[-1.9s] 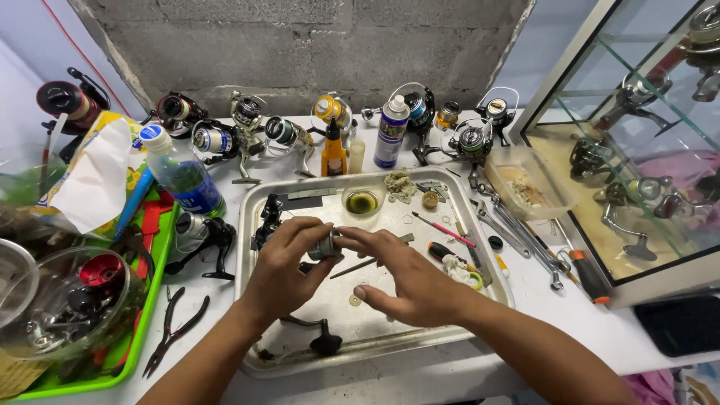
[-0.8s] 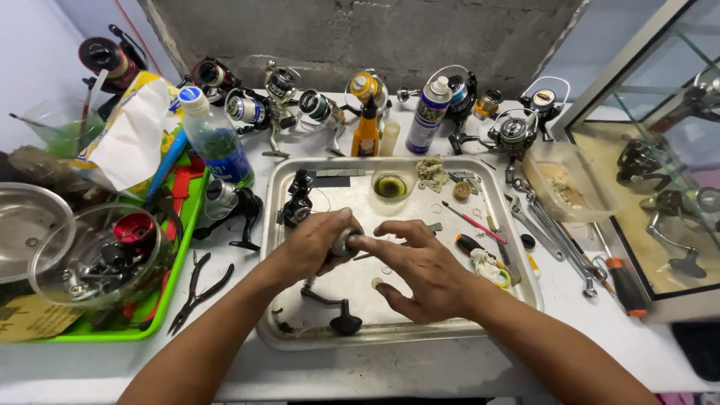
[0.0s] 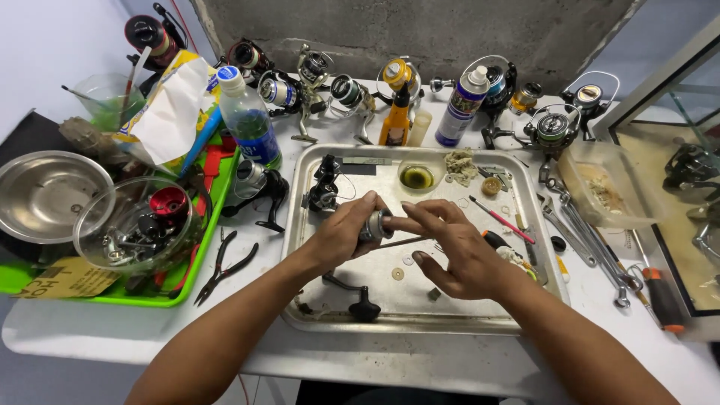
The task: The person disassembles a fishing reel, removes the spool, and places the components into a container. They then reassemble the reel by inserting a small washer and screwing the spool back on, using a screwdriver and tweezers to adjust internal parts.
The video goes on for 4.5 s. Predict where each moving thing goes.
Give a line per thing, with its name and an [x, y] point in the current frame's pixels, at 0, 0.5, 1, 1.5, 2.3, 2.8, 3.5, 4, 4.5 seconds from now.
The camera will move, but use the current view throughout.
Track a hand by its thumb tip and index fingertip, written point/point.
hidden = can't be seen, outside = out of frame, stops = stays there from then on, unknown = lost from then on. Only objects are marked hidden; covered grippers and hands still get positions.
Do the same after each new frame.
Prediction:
silver fishing reel spool: [376, 226] [381, 212] [375, 225] [382, 210] [390, 222] [400, 250] [405, 243] stops
left hand: [371, 190]/[395, 221] [394, 217]/[389, 195] [378, 196]/[381, 230] [391, 229]/[385, 201] [401, 248]/[398, 208] [405, 259]/[398, 227] [410, 260]/[400, 234] [400, 251]/[398, 227] [395, 252]/[396, 225]
right hand: [416, 251]/[402, 199] [419, 237]/[416, 176] [409, 257]/[392, 218] [452, 220]/[440, 174] [443, 226]/[441, 200] [411, 271]/[397, 233] [421, 238]/[415, 232] [483, 177]/[485, 182] [398, 264]/[404, 222]

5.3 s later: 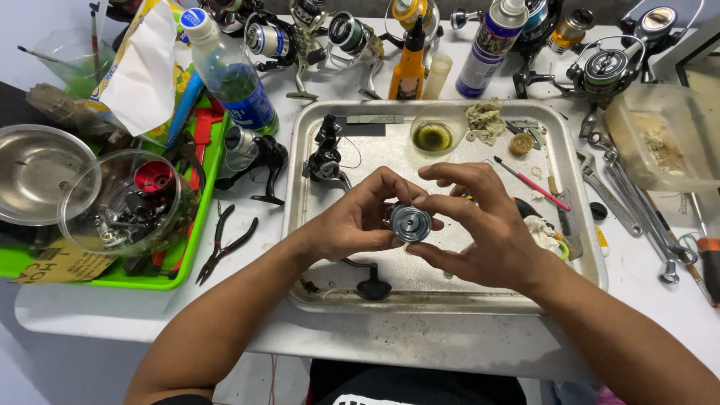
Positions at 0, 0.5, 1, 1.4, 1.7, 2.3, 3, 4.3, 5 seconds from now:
silver fishing reel spool: [409, 223] [408, 229] [407, 219] [426, 217] [451, 190] [441, 197] [438, 197] [438, 205] [422, 216]
left hand: [403, 237]/[408, 203] [402, 243]/[414, 215] [398, 233]/[410, 201] [410, 239]/[413, 181] [303, 234]/[252, 183] [285, 233]/[221, 180] [268, 118]/[232, 91] [407, 194]/[405, 150] [418, 235]/[432, 194]
right hand: [407, 245]/[417, 202] [415, 263]/[410, 231] [440, 255]/[434, 207] [422, 243]/[422, 199] [445, 219]/[452, 168] [434, 221]/[439, 177] [432, 220]/[438, 178] [432, 232]/[440, 185] [428, 246]/[442, 210]

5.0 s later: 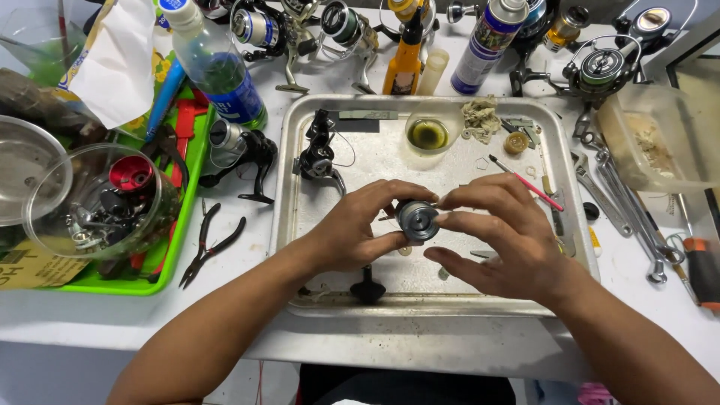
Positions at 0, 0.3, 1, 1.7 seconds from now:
silver fishing reel spool: [417, 220] [407, 220] [407, 216] [415, 183]
left hand: [413, 240]/[429, 199] [412, 243]/[422, 202] [405, 233]/[413, 196] [409, 215]/[403, 172]
right hand: [425, 253]/[441, 217] [427, 252]/[423, 228] [502, 153]/[508, 133] [409, 203]/[412, 169]

